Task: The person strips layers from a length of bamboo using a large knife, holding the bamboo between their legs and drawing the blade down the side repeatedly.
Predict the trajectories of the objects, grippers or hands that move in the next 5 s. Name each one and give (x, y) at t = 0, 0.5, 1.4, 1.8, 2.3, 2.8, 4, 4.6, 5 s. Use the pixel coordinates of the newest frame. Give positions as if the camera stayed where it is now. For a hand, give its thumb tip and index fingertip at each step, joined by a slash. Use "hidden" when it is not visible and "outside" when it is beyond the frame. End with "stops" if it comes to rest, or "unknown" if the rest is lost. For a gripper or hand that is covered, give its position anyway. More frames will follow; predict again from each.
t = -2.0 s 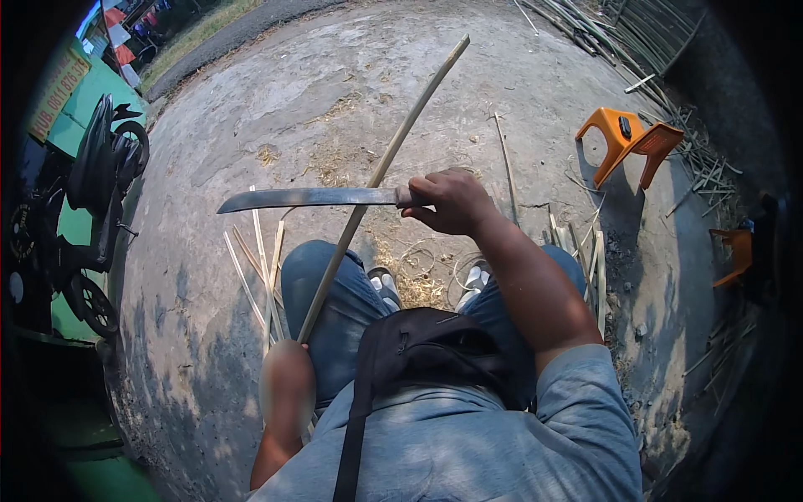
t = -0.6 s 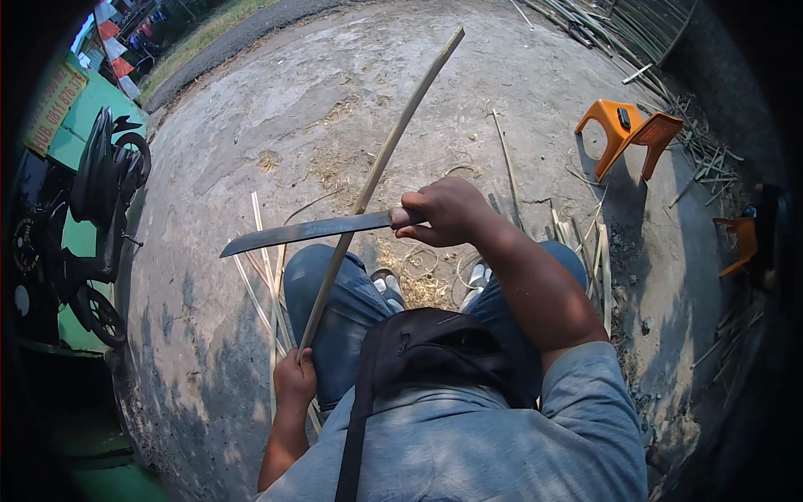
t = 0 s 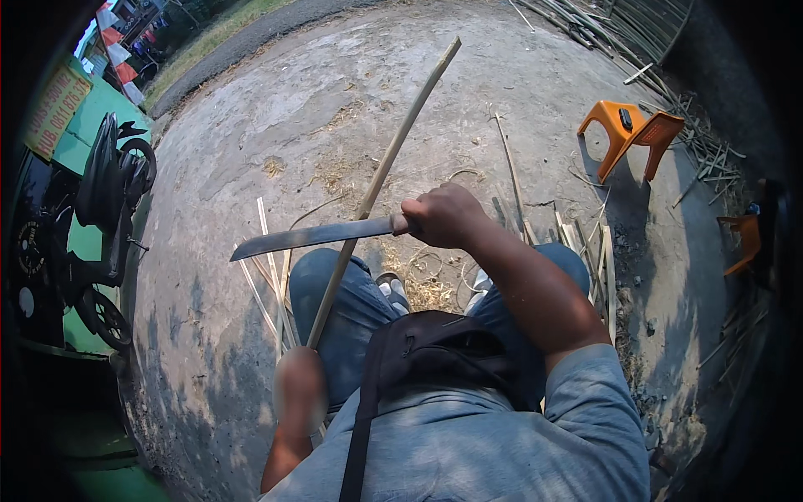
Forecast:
long machete knife: (331, 232) (348, 164) (327, 237) (361, 152) (328, 242) (354, 155) (328, 234) (332, 239) (378, 144)
right hand: (408, 219)/(425, 212) (428, 196)/(435, 193) (416, 226)/(422, 222) (444, 186)/(444, 185) (416, 224)/(420, 220) (440, 192)/(439, 189) (421, 218)/(425, 215) (427, 229)/(425, 224) (448, 186)/(450, 180)

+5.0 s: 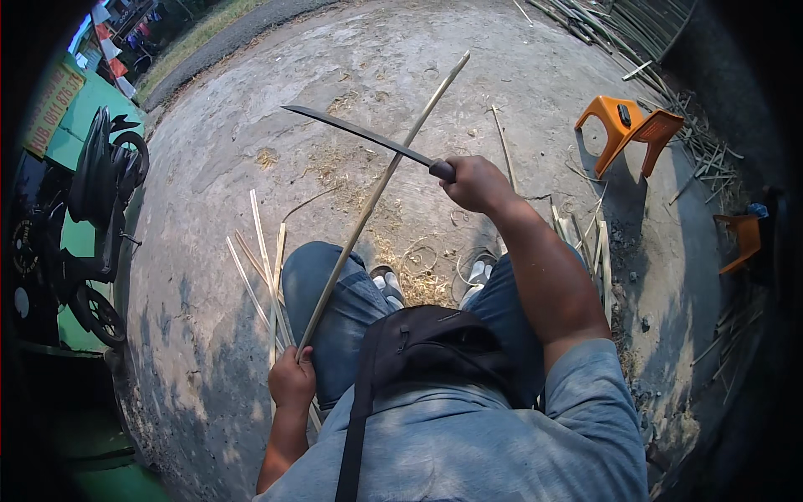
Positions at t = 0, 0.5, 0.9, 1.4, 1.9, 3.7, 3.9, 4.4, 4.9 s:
long machete knife: (370, 136) (330, 224) (363, 165) (362, 146) (337, 186) (368, 121) (326, 183) (369, 120) (334, 188)
long bamboo strip: (371, 203) (374, 202) (387, 215) (391, 203) (383, 196) (375, 187) stops
right hand: (442, 178)/(444, 172) (428, 211)/(426, 205) (447, 192)/(446, 188) (452, 180)/(454, 176) (439, 185)/(442, 182) (448, 169)/(449, 164) (425, 198)/(428, 193) (448, 168)/(448, 165) (437, 191)/(437, 187)

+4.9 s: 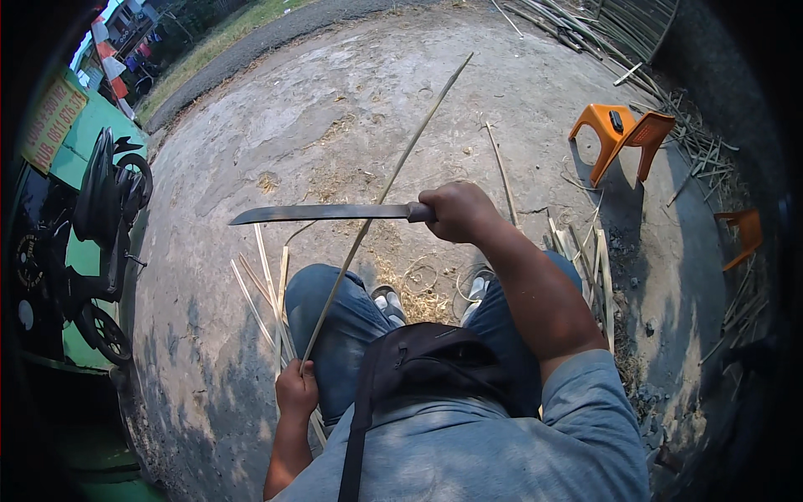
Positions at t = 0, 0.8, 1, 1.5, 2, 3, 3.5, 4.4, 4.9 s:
long machete knife: (334, 212) (327, 229) (351, 163) (325, 238) (329, 213) (324, 245) (365, 150) (363, 148) (329, 234)
right hand: (432, 212)/(432, 208) (425, 223)/(422, 217) (439, 198)/(440, 195) (420, 229)/(419, 223) (422, 222)/(423, 217) (417, 231)/(418, 225) (443, 193)/(442, 188) (439, 192)/(439, 187) (427, 224)/(424, 219)

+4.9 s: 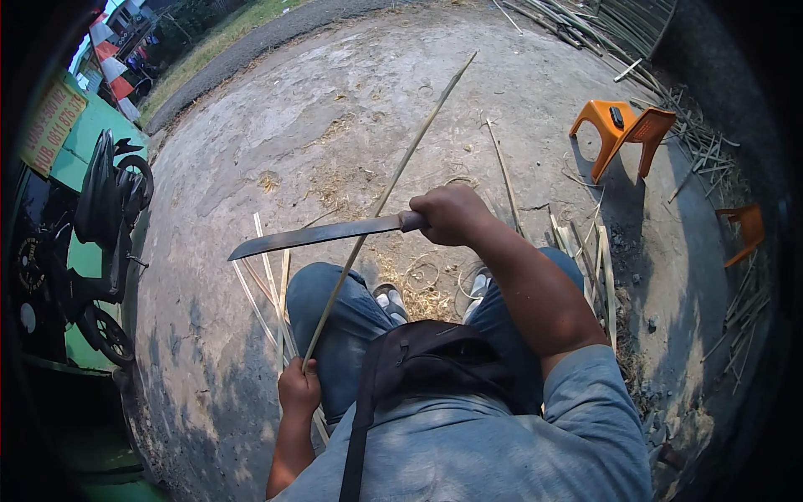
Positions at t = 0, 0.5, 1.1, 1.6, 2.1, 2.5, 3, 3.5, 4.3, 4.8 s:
long machete knife: (330, 232) (352, 158) (340, 209) (335, 200) (332, 226) (330, 225) (334, 224) (329, 222) (324, 224) (366, 151)
right hand: (428, 222)/(425, 217) (435, 197)/(436, 190) (438, 209)/(437, 204) (429, 215)/(426, 211) (433, 222)/(430, 216) (426, 221)/(430, 216) (433, 215)/(431, 211) (425, 223)/(425, 218) (420, 223)/(424, 218) (441, 189)/(443, 186)

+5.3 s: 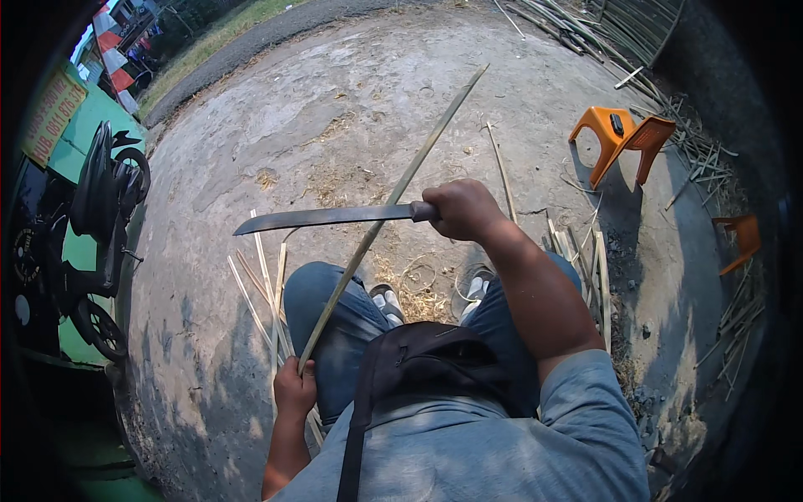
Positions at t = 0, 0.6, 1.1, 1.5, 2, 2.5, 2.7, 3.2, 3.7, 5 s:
long machete knife: (336, 215) (326, 235) (373, 144) (320, 249) (365, 150) (325, 248) (360, 150) (322, 265) (353, 157) (350, 170)
long bamboo strip: (385, 211) (384, 212) (382, 212) (380, 208) (376, 210) (376, 207) (371, 208) (373, 204) (370, 206) (366, 202)
right hand: (434, 209)/(436, 207) (424, 225)/(424, 222) (445, 190)/(447, 188) (415, 230)/(421, 226) (440, 193)/(441, 191) (421, 222)/(422, 219) (440, 195)/(440, 192) (418, 237)/(418, 232) (437, 200)/(441, 194) (438, 204)/(438, 201)

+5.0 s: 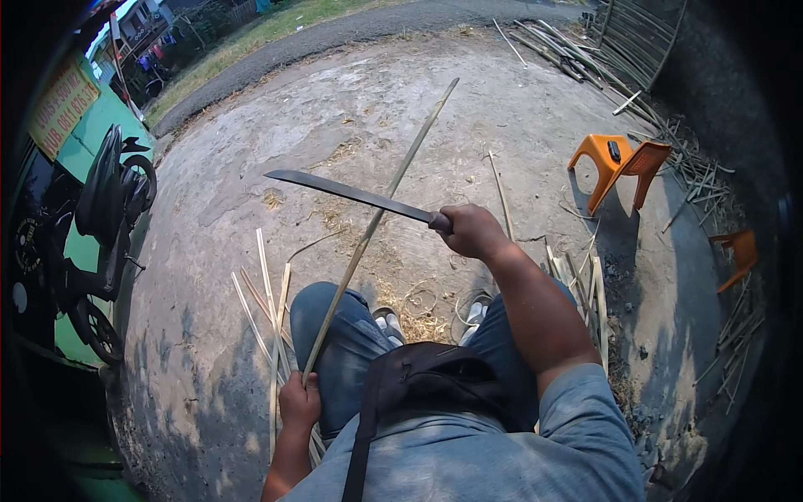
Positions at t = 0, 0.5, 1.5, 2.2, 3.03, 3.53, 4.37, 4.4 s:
long machete knife: (359, 195) (330, 286) (340, 204) (346, 215) (328, 274) (343, 228) (327, 280) (328, 282)
right hand: (441, 230)/(442, 227) (420, 255)/(423, 252) (429, 234)/(433, 231) (427, 244)/(428, 240) (421, 267)/(419, 263) (430, 251)/(431, 248) (419, 269)/(419, 264) (422, 266)/(421, 260)

